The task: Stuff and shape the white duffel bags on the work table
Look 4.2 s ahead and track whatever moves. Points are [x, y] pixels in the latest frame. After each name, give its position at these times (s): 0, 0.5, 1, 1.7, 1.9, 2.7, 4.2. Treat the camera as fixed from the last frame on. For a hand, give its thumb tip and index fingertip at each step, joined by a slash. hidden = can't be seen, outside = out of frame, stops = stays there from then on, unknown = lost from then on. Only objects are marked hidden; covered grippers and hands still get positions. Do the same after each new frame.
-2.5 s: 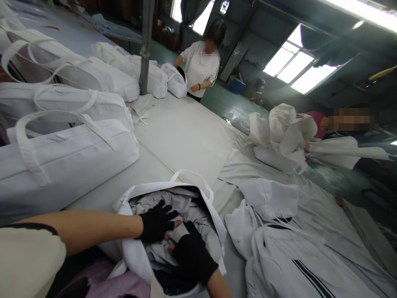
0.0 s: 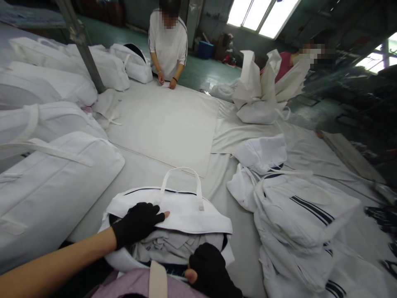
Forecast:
white duffel bag with green stripe: [167, 232] [164, 227] [169, 216] [171, 219] [169, 218] [167, 229] [176, 227]
left hand: [152, 220]/[167, 213] [154, 218]/[171, 214] [169, 207]/[170, 208] [149, 207]/[145, 207] [147, 208]/[144, 209] [183, 220]/[183, 218] [172, 231]/[171, 229]
right hand: [190, 272]/[195, 271] [186, 247]/[196, 242] [184, 213]/[191, 214] [184, 213]/[191, 214] [182, 212]/[190, 212] [223, 217]/[226, 207] [239, 239]/[232, 234]

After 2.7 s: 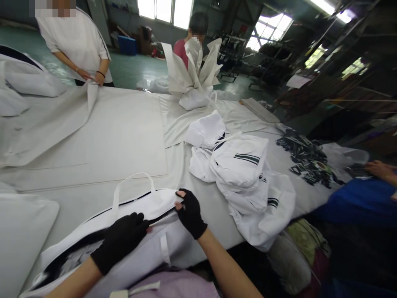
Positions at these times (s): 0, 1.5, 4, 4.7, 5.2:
white duffel bag with green stripe: [124, 247] [138, 237] [151, 238] [151, 237] [145, 239]
left hand: [143, 226]/[145, 223] [137, 243]/[136, 242] [185, 202]/[186, 203] [175, 204]/[176, 205] [161, 192]/[171, 191]
right hand: [178, 201]/[179, 190] [200, 209]/[196, 208] [188, 211]/[187, 203] [189, 214]/[192, 199] [199, 212]/[195, 204]

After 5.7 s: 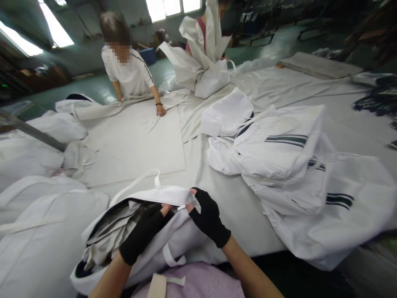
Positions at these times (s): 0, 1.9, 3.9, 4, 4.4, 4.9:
white duffel bag with green stripe: [140, 236] [116, 242] [123, 246] [122, 244] [121, 245] [139, 237]
right hand: [190, 204]/[192, 190] [156, 205]/[160, 206] unknown

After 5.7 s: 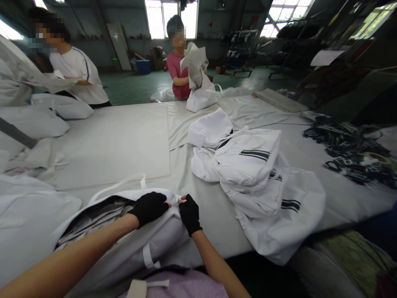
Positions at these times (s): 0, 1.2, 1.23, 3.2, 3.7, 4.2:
white duffel bag with green stripe: [124, 236] [128, 233] [128, 233] [103, 232] [101, 222] [105, 223]
left hand: [168, 202]/[163, 205] [148, 203]/[139, 216] [146, 205]/[137, 217] [97, 226]/[96, 223] [88, 215]/[91, 216] [67, 220]/[69, 229]
right hand: [181, 200]/[182, 200] [193, 201]/[191, 200] [193, 202]/[191, 201] unknown

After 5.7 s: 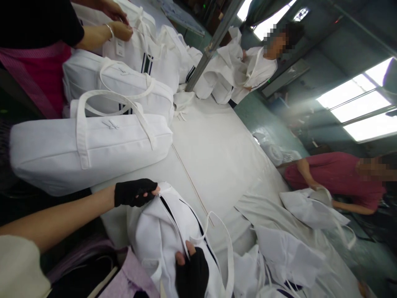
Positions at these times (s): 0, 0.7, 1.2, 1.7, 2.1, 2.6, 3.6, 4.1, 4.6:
white duffel bag with green stripe: [175, 244] [168, 245] [159, 240] [159, 236] [156, 235] [156, 232] [167, 259] [169, 264] [168, 269]
left hand: [159, 186]/[151, 193] [150, 188]/[142, 193] unknown
right hand: [179, 253]/[186, 242] [160, 214]/[160, 213] [148, 190]/[146, 190] [147, 185]/[149, 188] [149, 183]/[149, 189] [148, 182]/[149, 188] [195, 279]/[188, 284] outside/[208, 294] [187, 295]/[188, 289]

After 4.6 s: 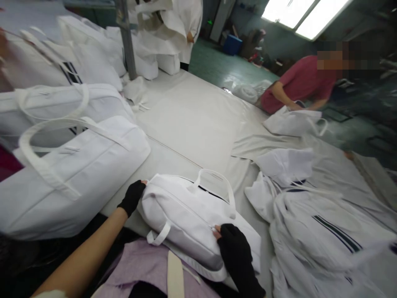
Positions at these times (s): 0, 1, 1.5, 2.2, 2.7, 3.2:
white duffel bag with green stripe: [194, 225] [188, 221] [189, 218] [191, 214] [188, 213] [188, 205]
left hand: [145, 183]/[143, 180] [146, 183]/[146, 189] unknown
right hand: [216, 231]/[215, 228] [247, 242]/[244, 238] unknown

